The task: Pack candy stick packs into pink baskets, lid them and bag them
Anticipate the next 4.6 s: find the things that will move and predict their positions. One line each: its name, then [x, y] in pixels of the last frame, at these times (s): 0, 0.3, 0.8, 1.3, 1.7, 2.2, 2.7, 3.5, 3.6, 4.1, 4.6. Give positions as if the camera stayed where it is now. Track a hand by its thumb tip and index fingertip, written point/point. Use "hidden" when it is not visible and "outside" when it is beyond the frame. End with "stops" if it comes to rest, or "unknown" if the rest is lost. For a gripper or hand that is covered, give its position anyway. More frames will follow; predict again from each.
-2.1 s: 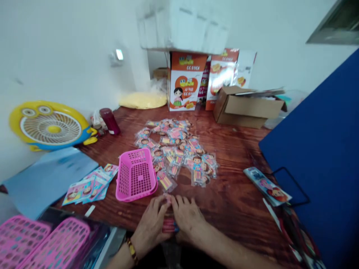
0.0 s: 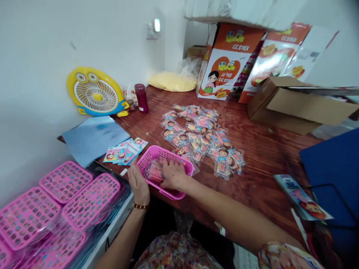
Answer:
pink plastic basket: [164, 172] [166, 171] [151, 160] [149, 158] stops
stack of pink candy stick packs: [159, 171] [161, 169] [154, 162] stops
bunch of cartoon girl candy stick packs: hidden hidden hidden [202, 182] [201, 180] [197, 173] [206, 154] [193, 175] [189, 184] [219, 223] [211, 171]
cartoon candy stick pack: hidden hidden hidden hidden hidden hidden hidden [210, 184] [210, 183] [234, 206] [238, 215]
left hand: [134, 168]/[137, 159] [138, 167]/[138, 159] [127, 164]/[130, 157] unknown
right hand: [162, 187]/[165, 160] [163, 179]/[164, 160] [178, 148]/[174, 144] [200, 171]/[203, 163] [257, 189]/[253, 181] [254, 206]/[250, 194] [250, 204]/[250, 201] [220, 186]/[221, 184] [214, 184]/[212, 179] [255, 198]/[251, 192] [240, 203]/[252, 208]

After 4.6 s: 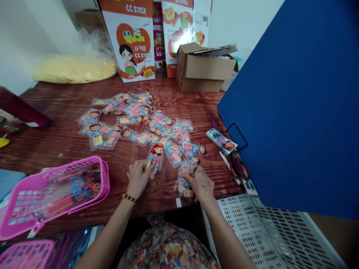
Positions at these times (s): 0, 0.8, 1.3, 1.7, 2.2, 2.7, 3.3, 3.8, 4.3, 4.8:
bunch of cartoon girl candy stick packs: [154, 159] [151, 160] [155, 170] [150, 169] [152, 181] [161, 184] [162, 179] stops
cartoon candy stick pack: [185, 183] [190, 182] [159, 189] [154, 187] [155, 185] hidden hidden hidden hidden hidden
few pink candy stick packs: hidden hidden hidden hidden hidden [189, 153] [192, 152] [188, 146] [189, 143] [183, 132]
left hand: [152, 165]/[150, 167] [151, 167]/[146, 166] [148, 179]/[147, 175] [144, 180]/[145, 177] [147, 183]/[154, 179] [154, 184]/[159, 168] [154, 184]/[157, 181] stops
right hand: [185, 172]/[194, 169] [187, 175]/[188, 169] [164, 187]/[160, 187] [159, 185]/[157, 186] [161, 176]/[155, 169] [161, 185]/[161, 174] [191, 148]/[196, 145] [183, 146]/[185, 142] [187, 143]/[187, 142] [187, 136]/[185, 133]

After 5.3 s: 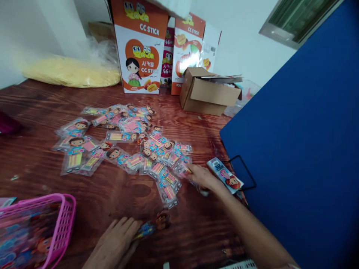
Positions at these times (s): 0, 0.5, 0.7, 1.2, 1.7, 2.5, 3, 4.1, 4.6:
bunch of cartoon girl candy stick packs: [147, 229] [146, 229] [147, 232] [146, 250] [142, 244] [148, 233] [152, 226] [147, 243] [149, 241]
few pink candy stick packs: [187, 172] [193, 197] [194, 202] [152, 206] [143, 239] hidden hidden hidden hidden
few yellow candy stick packs: hidden hidden hidden hidden hidden hidden hidden [134, 185] [156, 172]
left hand: [133, 238]/[142, 226] [136, 238]/[141, 231] [136, 240]/[142, 234] [131, 254]/[138, 250] [131, 246]/[143, 223] [133, 252]/[143, 231] [135, 235]/[142, 227] [132, 262]/[141, 241] [133, 260]/[144, 238]
right hand: [188, 176]/[186, 171] [203, 193]/[196, 194] [197, 193]/[191, 191] [163, 215]/[161, 203] [148, 239]/[139, 239] [179, 153]/[177, 146] [150, 139]/[148, 140] [136, 188]/[134, 183] [154, 168]/[150, 168]

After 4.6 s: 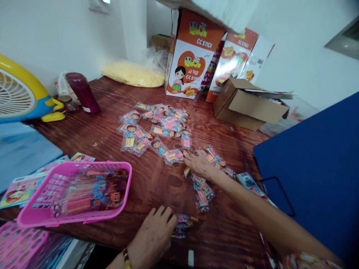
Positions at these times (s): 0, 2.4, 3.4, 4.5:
few yellow candy stick packs: [190, 169] [189, 142] [181, 140] [179, 152]
right hand: [189, 165]/[185, 164] [193, 146]/[188, 141] [183, 143]/[180, 137] [179, 156]/[184, 149]

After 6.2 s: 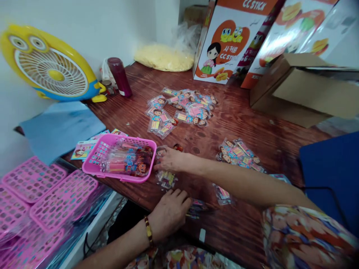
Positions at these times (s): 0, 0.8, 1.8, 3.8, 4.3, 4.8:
bunch of cartoon girl candy stick packs: [194, 208] [188, 196] [195, 195] [193, 194] [194, 189] [194, 186]
few yellow candy stick packs: hidden [179, 177] [198, 187] hidden hidden hidden
left hand: [184, 216]/[191, 206] [178, 201]/[186, 192] [181, 199]/[195, 174] [184, 191]/[189, 181] [184, 190]/[189, 181] [185, 187]/[189, 182]

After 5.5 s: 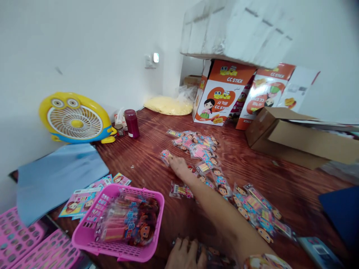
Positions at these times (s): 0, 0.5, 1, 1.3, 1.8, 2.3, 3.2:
bunch of cartoon girl candy stick packs: [212, 258] [207, 252] [209, 254] [213, 265] outside outside outside
red-haired girl candy stick pack: [167, 158] [167, 159] [165, 157] [180, 158] [213, 253] hidden hidden
red-haired girl candy stick pack: [182, 191] [182, 191] [182, 191] [182, 191] [182, 191] [182, 191] [195, 221]
left hand: [200, 261]/[202, 248] [198, 255]/[202, 246] [199, 257]/[202, 246] [201, 265]/[204, 246] outside/[203, 247] outside/[208, 238] outside/[207, 264]
right hand: [170, 160]/[170, 160] [173, 155]/[173, 155] [168, 166]/[168, 164] [184, 163]/[183, 165] outside [223, 223]/[216, 211] [212, 235]/[206, 216]

